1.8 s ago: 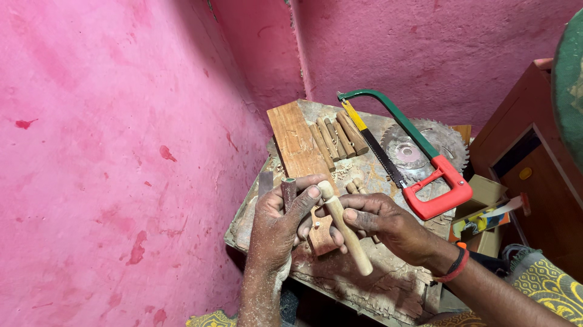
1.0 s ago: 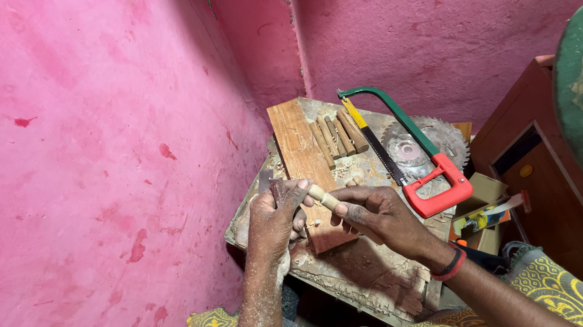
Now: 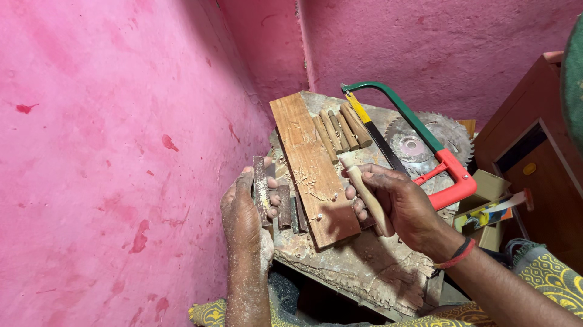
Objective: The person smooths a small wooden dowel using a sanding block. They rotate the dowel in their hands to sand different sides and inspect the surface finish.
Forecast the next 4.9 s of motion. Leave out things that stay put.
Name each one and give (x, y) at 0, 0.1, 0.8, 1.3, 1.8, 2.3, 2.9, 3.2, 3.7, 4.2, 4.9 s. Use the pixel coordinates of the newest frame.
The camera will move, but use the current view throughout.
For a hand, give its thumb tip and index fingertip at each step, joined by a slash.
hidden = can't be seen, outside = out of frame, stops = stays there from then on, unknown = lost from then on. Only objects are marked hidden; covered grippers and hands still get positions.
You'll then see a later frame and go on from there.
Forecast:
pale wooden dowel with rounded knob: (367, 194) (367, 195) (366, 199) (365, 203) (364, 211) (353, 210) (358, 222) (341, 219) (339, 219) (342, 229) (342, 238)
narrow folded sandpaper strip: (261, 191) (262, 191) (281, 195) (296, 199) (298, 202) (314, 211) (310, 219) (311, 224) (311, 223) (308, 223) (303, 223)
left hand: (248, 168)/(266, 161) (247, 168)/(265, 163) (276, 169)/(286, 156) (291, 171)/(305, 166) (299, 173)/(313, 167) (315, 179)/(325, 174) (319, 177)/(329, 175) (305, 171)/(313, 192) (268, 171)/(307, 194) (254, 181)/(310, 193) (252, 177)/(303, 192)
right hand: (368, 174)/(348, 174) (368, 173)/(348, 174) (361, 174)/(343, 174) (358, 175)/(341, 183) (359, 179)/(341, 191) (342, 196)/(330, 196) (343, 197)/(329, 201) (331, 209)/(322, 213) (329, 214)/(318, 211) (324, 226)/(320, 214) (320, 236)/(317, 224)

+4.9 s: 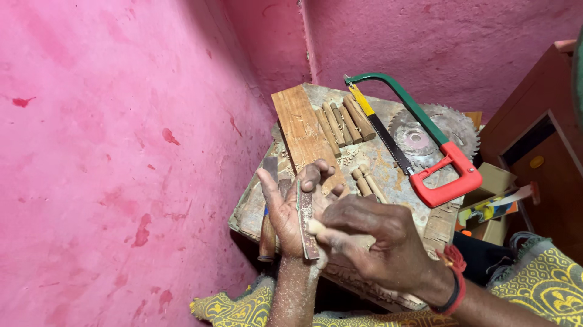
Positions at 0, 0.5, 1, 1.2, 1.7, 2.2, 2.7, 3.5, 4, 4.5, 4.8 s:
pale wooden dowel with rounded knob: (346, 238) (357, 207) (354, 228) (361, 207) (367, 211) (395, 203) (379, 204) (384, 178) (385, 187) (436, 157) (445, 154)
narrow folded sandpaper strip: (307, 223) (327, 224) (319, 225) (327, 228) (324, 226) (355, 178) (335, 172) (347, 170) (342, 176) (305, 172) (345, 189)
left hand: (256, 175)/(306, 190) (282, 176)/(327, 187) (297, 172)/(321, 186) (305, 167)/(326, 181) (309, 172)/(335, 170) (358, 193)/(359, 178) (343, 187)/(339, 173) (347, 177)/(362, 184) (336, 184)/(353, 177) (305, 178)/(310, 177) (350, 199)/(341, 200)
right hand: (324, 236)/(321, 224) (337, 204)/(334, 193) (334, 226)/(326, 217) (342, 204)/(339, 190) (337, 214)/(337, 229) (362, 176)/(365, 187) (364, 173)/(355, 198) (366, 175)/(364, 165) (361, 181)/(361, 174) (436, 123)/(426, 121) (456, 115)/(441, 120)

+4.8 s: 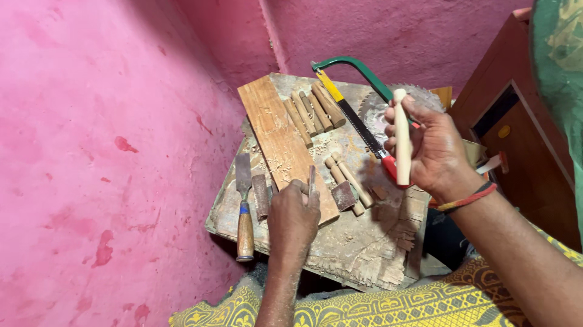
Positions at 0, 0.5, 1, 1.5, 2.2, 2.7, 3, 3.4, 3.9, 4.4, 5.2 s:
pale wooden dowel with rounded knob: (402, 138) (396, 143) (376, 157) (333, 188) (367, 201) (366, 194) (361, 200) (370, 189) (360, 210) (312, 202) (328, 193)
narrow folded sandpaper strip: (312, 183) (312, 194) (312, 205) (311, 216) stops
wide sandpaper piece with green backing: (343, 195) (350, 196) (330, 182) (281, 184) (308, 193) (312, 196) (302, 197) (315, 182) (287, 173) (235, 177) (272, 175)
left hand: (317, 193)/(309, 196) (359, 215)/(339, 193) (319, 181)/(319, 183) (276, 168)/(275, 162) (301, 180)/(304, 164) (295, 175)/(304, 179) (295, 176)/(297, 174) (309, 178)/(306, 199) (290, 173)/(291, 165) (241, 172)/(237, 164) (242, 198)/(276, 168)
right hand: (407, 98)/(394, 104) (402, 103)/(389, 106) (376, 122)/(361, 125) (322, 185)/(310, 180) (322, 184)/(320, 178) (323, 181)/(323, 183) (314, 186)/(313, 181) (335, 160)/(335, 166) (334, 152)/(332, 168) (310, 198)/(287, 181) (326, 178)/(307, 179)

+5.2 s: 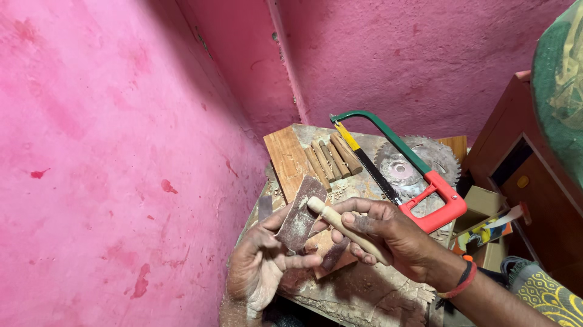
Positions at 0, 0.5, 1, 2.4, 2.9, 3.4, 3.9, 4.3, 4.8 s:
pale wooden dowel with rounded knob: (348, 231) (349, 233) (330, 229) (323, 234) (333, 232) (327, 227) stops
wide sandpaper piece with green backing: (302, 213) (313, 206) (286, 208) (289, 212) (295, 214) (300, 215) (302, 213) (301, 211) (308, 209)
left hand: (270, 233)/(300, 206) (302, 210)/(315, 209) (278, 203)/(293, 196) (271, 209)/(300, 203) (279, 206)/(298, 200) (278, 201)/(300, 207) (281, 201)/(299, 201) (263, 209)/(290, 190) (288, 206)/(302, 199)
right hand: (346, 217)/(327, 217) (339, 220)/(327, 222) (327, 240)/(321, 215) (326, 238)/(324, 233) (327, 238)/(322, 221) (336, 237)/(324, 217) (336, 232)/(325, 214) (337, 227)/(324, 218) (335, 237)/(325, 218)

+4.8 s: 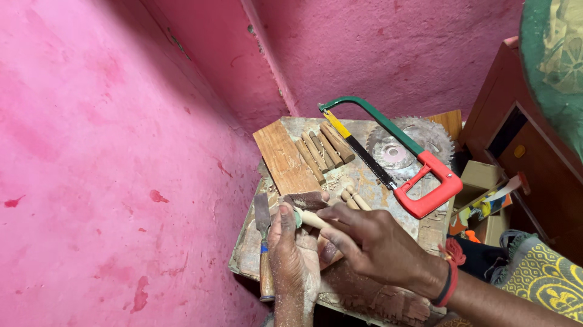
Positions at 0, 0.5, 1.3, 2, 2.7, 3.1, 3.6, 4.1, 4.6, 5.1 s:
pale wooden dowel with rounded knob: (323, 224) (325, 237) (320, 227) (318, 254) (325, 259) (318, 260) (309, 263) (310, 260) (309, 252) (316, 230)
wide sandpaper piece with green backing: (302, 208) (295, 217) (296, 227) (289, 234) (290, 242) (282, 249) (280, 248) (280, 250) (276, 240) (267, 242)
left hand: (281, 207)/(296, 198) (272, 209)/(301, 206) (273, 204)/(299, 204) (283, 226)/(279, 207) (285, 232)/(279, 215) (274, 235)/(266, 224) (271, 235)/(265, 229) (261, 223)/(266, 235) (263, 224)/(261, 207) (221, 219)/(261, 202)
right hand: (331, 234)/(319, 216) (328, 231)/(324, 230) (329, 246)/(319, 227) (317, 252)/(317, 250) (320, 246)/(323, 250) (318, 245)/(319, 254) (313, 258)/(319, 260) (311, 258)/(317, 257) (317, 261)/(318, 250) (326, 236)/(314, 227)

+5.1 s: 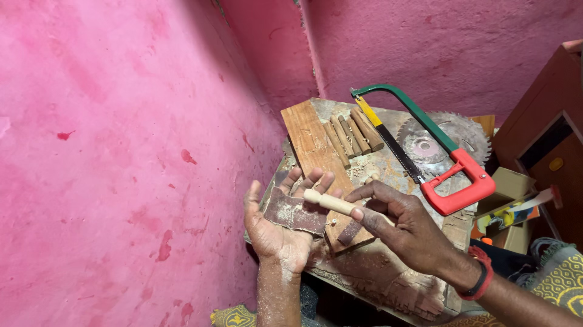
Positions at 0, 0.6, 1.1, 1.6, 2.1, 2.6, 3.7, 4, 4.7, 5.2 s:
pale wooden dowel with rounded knob: (346, 208) (332, 229) (331, 232) (339, 244) (338, 243) (335, 235) (339, 232) (332, 232) (338, 236) (334, 232)
wide sandpaper piece with green backing: (296, 213) (305, 217) (296, 216) (299, 221) (299, 220) (304, 218) (313, 215) (311, 216) (321, 217) (317, 218)
left hand: (255, 184)/(296, 174) (260, 189)/(306, 193) (269, 203)/(298, 211) (276, 194)/(293, 215) (278, 189)/(293, 211) (282, 191)/(292, 207) (307, 189)/(284, 172) (298, 195)/(281, 184) (303, 182)/(292, 174) (303, 181)/(289, 170)
right hand: (356, 214)/(345, 205) (343, 240)/(333, 222) (340, 247)/(336, 231) (341, 236)/(335, 237) (339, 235)/(335, 236) (344, 249)/(341, 237) (344, 247)/(348, 234) (349, 257)/(348, 241) (343, 252)/(346, 238) (342, 248)/(342, 230)

